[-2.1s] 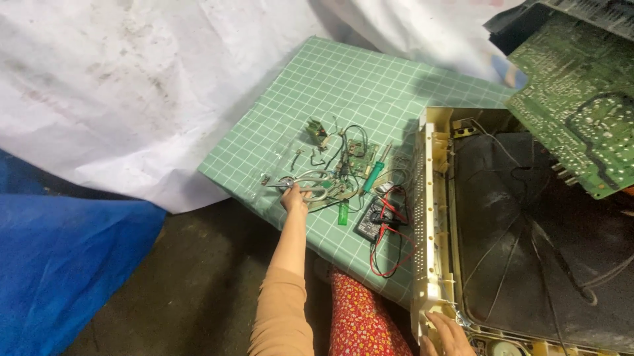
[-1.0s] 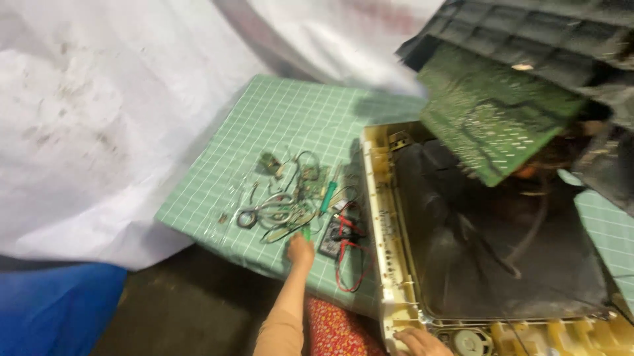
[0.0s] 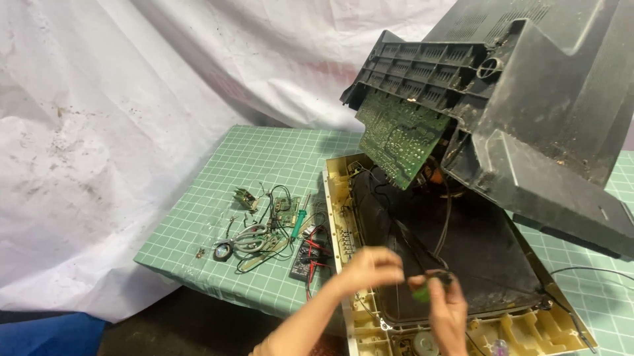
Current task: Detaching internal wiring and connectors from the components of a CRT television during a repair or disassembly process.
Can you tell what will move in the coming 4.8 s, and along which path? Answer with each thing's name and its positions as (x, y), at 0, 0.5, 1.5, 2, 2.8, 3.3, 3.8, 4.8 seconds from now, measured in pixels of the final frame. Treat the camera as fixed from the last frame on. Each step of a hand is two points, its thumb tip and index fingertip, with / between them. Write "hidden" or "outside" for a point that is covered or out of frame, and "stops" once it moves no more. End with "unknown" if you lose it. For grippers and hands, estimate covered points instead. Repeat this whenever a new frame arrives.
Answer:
green plastic lighter: (422, 294) (446, 312) (461, 214) (478, 212) (469, 217) stops
thin black wire: (399, 272) (395, 213) (433, 204) (440, 193) (446, 190) stops
left hand: (402, 276)/(402, 265) (403, 194)/(390, 205) (436, 203)/(432, 204) (439, 198)/(436, 191) (447, 184)/(432, 183) (443, 189)/(438, 186) stops
right hand: (432, 280)/(426, 274) (451, 297)/(442, 291) (444, 208)/(448, 209) (447, 201)/(461, 236) (468, 201)/(453, 212) (483, 198)/(464, 222) (460, 206)/(453, 198) (482, 191)/(461, 229)

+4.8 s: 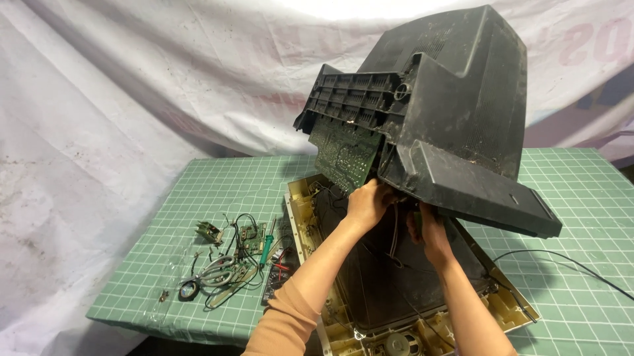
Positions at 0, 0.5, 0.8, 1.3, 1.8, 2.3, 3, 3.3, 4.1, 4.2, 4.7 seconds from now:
green plastic lighter: (417, 220) (400, 215) (383, 211) (381, 211) (378, 221) (385, 215) (395, 207) (395, 213) (385, 214) (384, 210) (383, 217)
thin black wire: (398, 198) (387, 195) (374, 193) (372, 193) (363, 196) (368, 204) (378, 204) (378, 201) stops
left hand: (394, 198)/(388, 196) (380, 194)/(383, 193) (369, 193)/(375, 192) (370, 195)/(374, 194) (360, 200)/(362, 198) (367, 210)/(367, 206) (371, 208)/(378, 198) (375, 204)/(376, 201) (370, 202)/(377, 205) stops
right hand: (421, 192)/(409, 229) (402, 193)/(396, 226) (386, 191)/(381, 219) (379, 188)/(380, 223) (377, 198)/(375, 228) (371, 201)/(374, 213) (380, 206)/(390, 219) (397, 191)/(384, 214) (381, 191)/(382, 224) (371, 201)/(381, 225) (383, 209)/(370, 202)

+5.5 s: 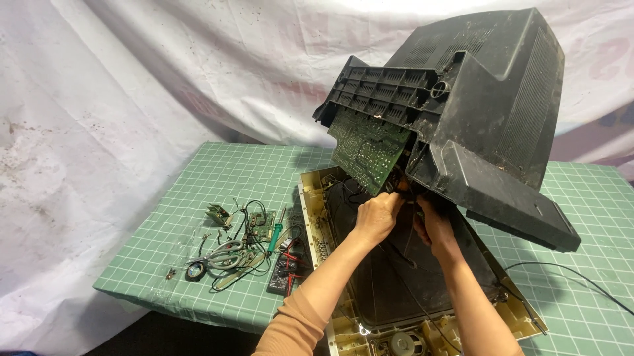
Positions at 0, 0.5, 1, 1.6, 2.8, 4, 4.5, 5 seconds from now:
green plastic lighter: (420, 217) (421, 216) (420, 216) (420, 216) (417, 215) (426, 228) (436, 225) (425, 219)
right hand: (418, 196)/(415, 227) (424, 193)/(413, 224) (417, 198)/(414, 230) (421, 199)/(417, 225) (419, 198)/(410, 225) (434, 200)/(418, 234) (422, 216)/(422, 206) (411, 202)/(417, 196)

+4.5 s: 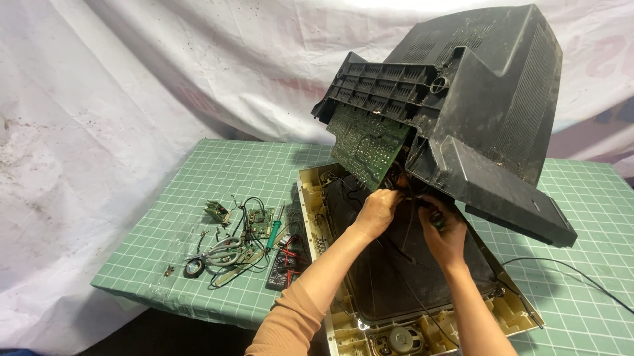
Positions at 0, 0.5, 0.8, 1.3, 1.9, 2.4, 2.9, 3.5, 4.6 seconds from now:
green plastic lighter: (436, 220) (425, 213) (426, 217) (437, 217) (426, 216) (419, 216) (418, 223) (422, 218) (432, 201)
thin black wire: (410, 198) (406, 199) (408, 199) (408, 203) (400, 207) (399, 205) (399, 207) (395, 196) (406, 193)
left hand: (398, 197)/(401, 201) (393, 200)/(395, 203) (394, 200)/(396, 204) (398, 199)/(397, 204) (396, 197)/(396, 196) (394, 200)/(395, 199) (393, 203)/(396, 201) (390, 188)/(390, 188) (399, 197)/(399, 190)
right hand: (422, 211)/(422, 201) (412, 197)/(417, 191) (414, 197)/(415, 212) (411, 207)/(415, 234) (404, 208)/(406, 228) (403, 211)/(402, 227) (403, 222)/(400, 234) (404, 210)/(399, 220) (410, 198)/(414, 208)

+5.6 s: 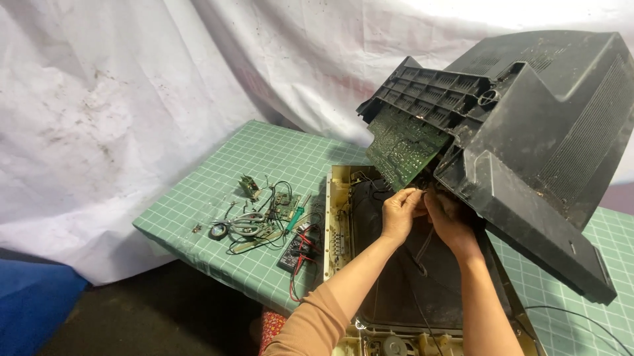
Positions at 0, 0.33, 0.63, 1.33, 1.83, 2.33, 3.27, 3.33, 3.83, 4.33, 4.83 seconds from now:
right hand: (427, 192)/(425, 211) (430, 185)/(420, 212) (434, 186)/(421, 211) (430, 187)/(426, 206) (426, 186)/(422, 199) (427, 190)/(422, 199) (430, 189)/(425, 201) (431, 189)/(426, 199) (433, 188)/(423, 203) (437, 187)/(428, 207) (429, 192)/(433, 209)

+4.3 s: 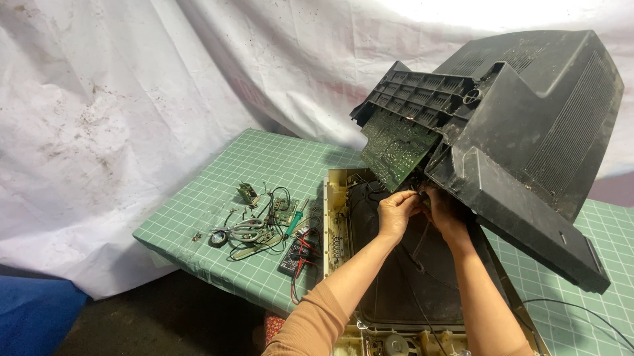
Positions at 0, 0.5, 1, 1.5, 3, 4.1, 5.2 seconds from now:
green plastic lighter: (426, 201) (427, 201) (428, 201) (429, 203) (465, 223) (457, 240) (448, 237)
thin black wire: (418, 193) (418, 193) (420, 193) (420, 194) (434, 210) (434, 218) (426, 218)
left hand: (419, 196)/(418, 191) (420, 196)/(419, 192) (420, 196)/(419, 192) (422, 196)/(421, 192) (421, 207)/(427, 203) (422, 209)/(421, 217) (427, 210)/(427, 210)
right hand: (430, 185)/(422, 205) (423, 191)/(428, 207) (430, 183)/(430, 193) (428, 194)/(430, 191) (449, 211)/(450, 224) (436, 228)/(437, 246) (425, 226)/(420, 238)

